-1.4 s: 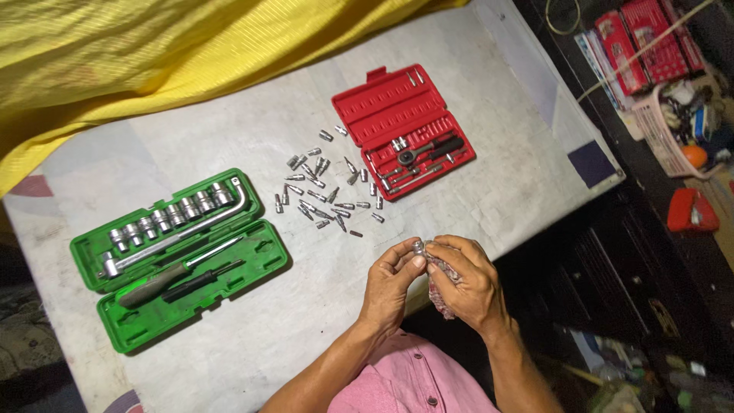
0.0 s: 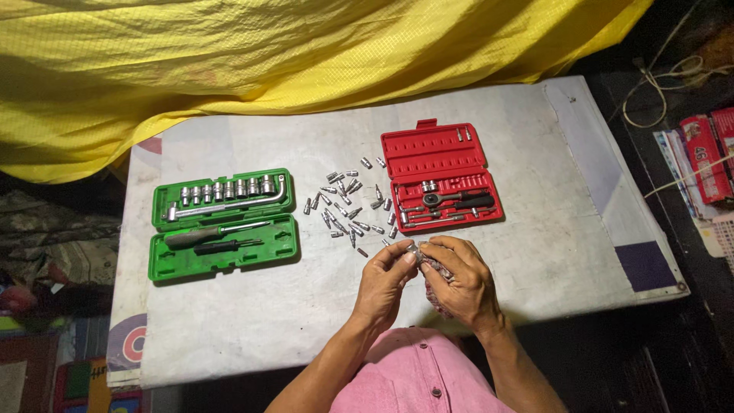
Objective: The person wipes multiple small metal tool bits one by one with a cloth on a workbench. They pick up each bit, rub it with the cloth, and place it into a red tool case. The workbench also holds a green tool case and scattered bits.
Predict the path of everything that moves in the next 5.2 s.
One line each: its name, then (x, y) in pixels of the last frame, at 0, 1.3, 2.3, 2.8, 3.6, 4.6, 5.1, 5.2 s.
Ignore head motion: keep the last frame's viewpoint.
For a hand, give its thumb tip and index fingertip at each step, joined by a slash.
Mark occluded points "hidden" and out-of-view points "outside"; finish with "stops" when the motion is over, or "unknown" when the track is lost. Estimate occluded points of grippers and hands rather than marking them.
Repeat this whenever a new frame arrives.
red and white checkered cloth: (437, 285) (388, 292) (357, 294) (400, 281) (442, 284) stops
short chrome socket: (414, 250) (374, 254) (345, 261) (370, 256) (402, 232) (417, 222) stops
left hand: (412, 258)/(413, 245) (366, 259)/(372, 246) (332, 266)/(340, 246) (357, 257)/(361, 244) (406, 233)/(392, 221) (410, 209)/(401, 201) stops
right hand: (427, 265)/(426, 247) (366, 273)/(365, 251) (335, 278)/(337, 259) (385, 257)/(389, 239) (432, 232)/(432, 214) (420, 220)/(418, 211) (419, 214)/(415, 206) (419, 214)/(417, 203)

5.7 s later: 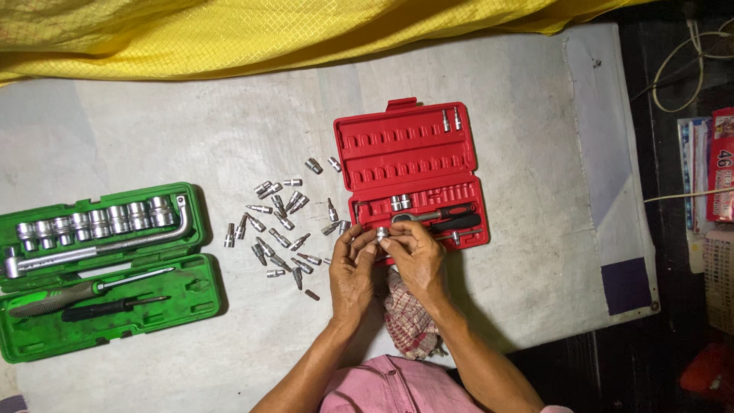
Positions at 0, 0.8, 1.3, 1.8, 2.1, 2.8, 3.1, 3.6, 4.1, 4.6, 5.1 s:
red and white checkered cloth: (409, 320) (409, 320) (409, 320) (409, 320) (409, 320) (393, 319) (397, 332) (387, 331) stops
short chrome socket: (382, 233) (372, 210) (370, 211) (370, 218) stops
small chrome socket: (313, 166) (313, 166) (313, 166) (313, 166) (313, 166) (313, 166) (313, 166) (313, 166) (313, 166) (308, 173) (304, 185)
left hand: (370, 247)/(362, 226) (367, 231)/(351, 203) (362, 233)/(345, 205) (359, 266)/(348, 238) (353, 292)/(349, 266) (336, 321)/(334, 299) (331, 317)/(330, 293) (322, 278)/(318, 256) (298, 207)/(293, 189) (297, 173)/(284, 152) (300, 192)/(290, 171)
right hand: (387, 242)/(393, 228) (389, 220)/(390, 200) (394, 221)/(396, 200) (402, 254)/(401, 230) (391, 308)/(400, 277) (373, 335)/(382, 310) (361, 337)/(369, 313) (354, 302)/(358, 282) (336, 224)/(331, 201) (316, 183)/(307, 155) (328, 197)/(319, 171)

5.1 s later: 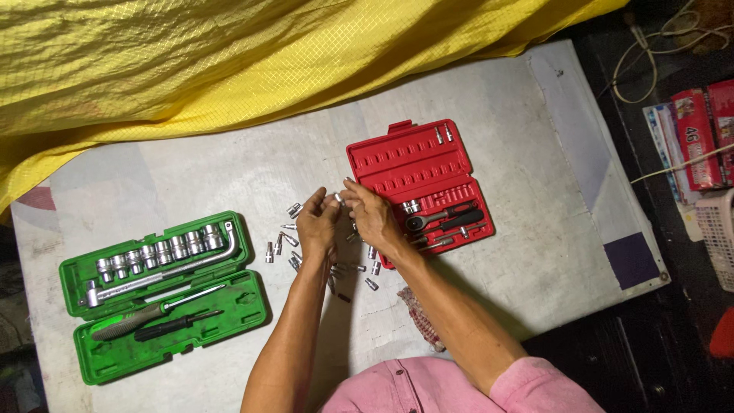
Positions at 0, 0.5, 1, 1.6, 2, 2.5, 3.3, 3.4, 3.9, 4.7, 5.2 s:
red and white checkered cloth: (422, 319) (422, 319) (430, 298) (433, 321) (431, 345) (409, 352) (412, 359) (421, 352) (457, 337) (471, 340) (472, 343)
small chrome socket: (337, 197) (371, 247) (398, 294) (393, 303) (403, 312) (386, 316) (383, 316) (387, 313) (429, 310) (440, 307) (440, 308)
left hand: (334, 202)/(324, 189) (370, 254)/(365, 236) (393, 303)/(392, 295) (395, 319)/(392, 304) (411, 328)/(411, 308) (380, 340)/(385, 321) (374, 341)/(383, 322) (382, 336)/(387, 317) (430, 336)/(428, 313) (445, 333)/(445, 310) (448, 340)/(447, 315)
right hand: (359, 201)/(349, 181) (392, 249)/(383, 231) (426, 336)/(427, 296) (443, 323)/(432, 303) (423, 351)/(422, 328) (416, 356)/(405, 337) (398, 375)/(395, 346) (418, 371)/(409, 348) (452, 369)/(463, 333) (476, 362)/(479, 348) (475, 365)/(477, 350)

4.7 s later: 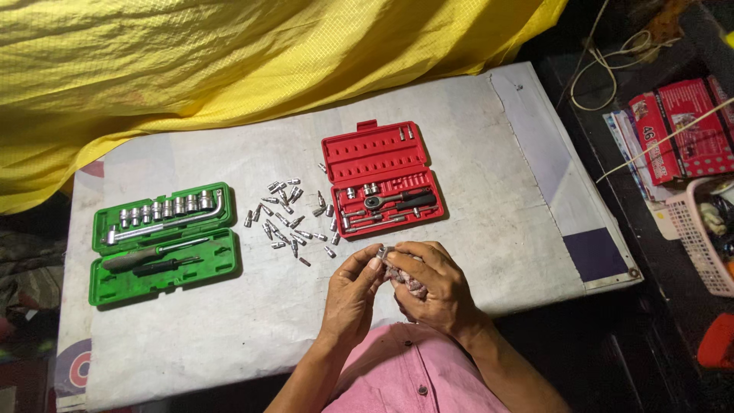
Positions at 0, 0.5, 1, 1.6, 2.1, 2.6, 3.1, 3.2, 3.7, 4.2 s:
small chrome socket: (382, 252) (381, 254) (378, 259) (375, 267) (374, 267) (375, 263) stops
right hand: (399, 282)/(393, 256) (396, 283)/(389, 256) (393, 287)/(388, 262) (394, 292)/(380, 266) (396, 291)/(380, 268) (400, 291)/(384, 265) (395, 291)/(384, 263) (395, 294)/(381, 266) (395, 292)/(382, 263) (395, 290)/(386, 262)

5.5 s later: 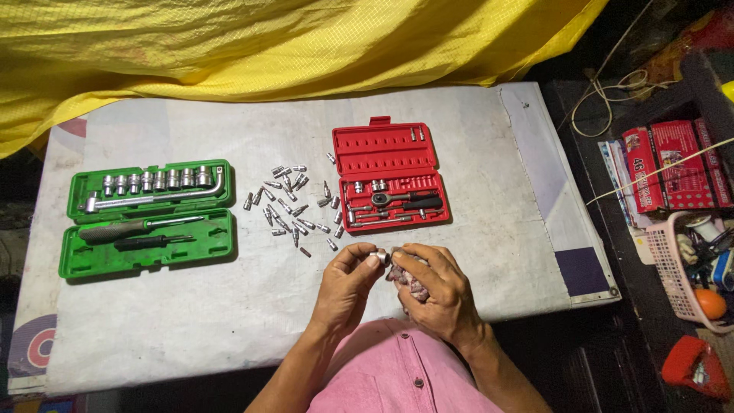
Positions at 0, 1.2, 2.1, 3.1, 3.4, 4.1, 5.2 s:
red and white checkered cloth: (409, 279) (410, 282) (405, 283) (365, 297) (338, 296) (323, 284) (359, 272)
small chrome socket: (380, 256) (386, 253) (381, 257) (343, 272) (321, 270) (306, 261) (327, 253)
left hand: (373, 260)/(373, 248) (383, 266)/(385, 250) (377, 264)/(380, 245) (347, 285)/(335, 254) (319, 280)/(327, 261) (304, 271)/(312, 256) (321, 262)/(312, 236)
right hand: (402, 285)/(398, 255) (400, 285)/(397, 256) (399, 289)/(393, 258) (361, 299)/(349, 274) (338, 300)/(326, 270) (324, 293)/(313, 262) (351, 275)/(344, 250)

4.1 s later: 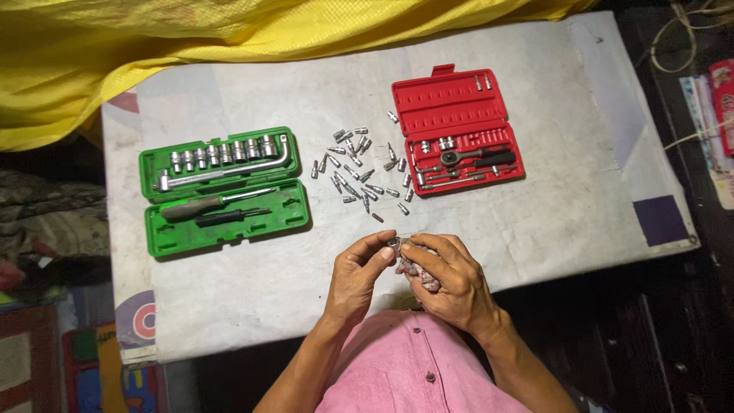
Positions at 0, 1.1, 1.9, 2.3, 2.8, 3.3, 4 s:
red and white checkered cloth: (417, 268) (453, 255) (456, 252) (448, 247) (458, 254) (455, 253) (452, 257)
small chrome socket: (393, 244) (415, 236) (417, 231) (413, 225) (424, 225) (418, 224) (416, 234)
left hand: (390, 253)/(394, 236) (407, 244)/(394, 218) (406, 242)/(393, 219) (399, 235)/(396, 220) (411, 237)/(407, 219) (407, 238)/(404, 220) (408, 245)/(406, 226)
right hand: (417, 276)/(407, 248) (443, 258)/(439, 235) (443, 251)/(445, 220) (437, 251)/(439, 222) (446, 256)/(450, 227) (443, 256)/(445, 228) (444, 260)/(443, 231)

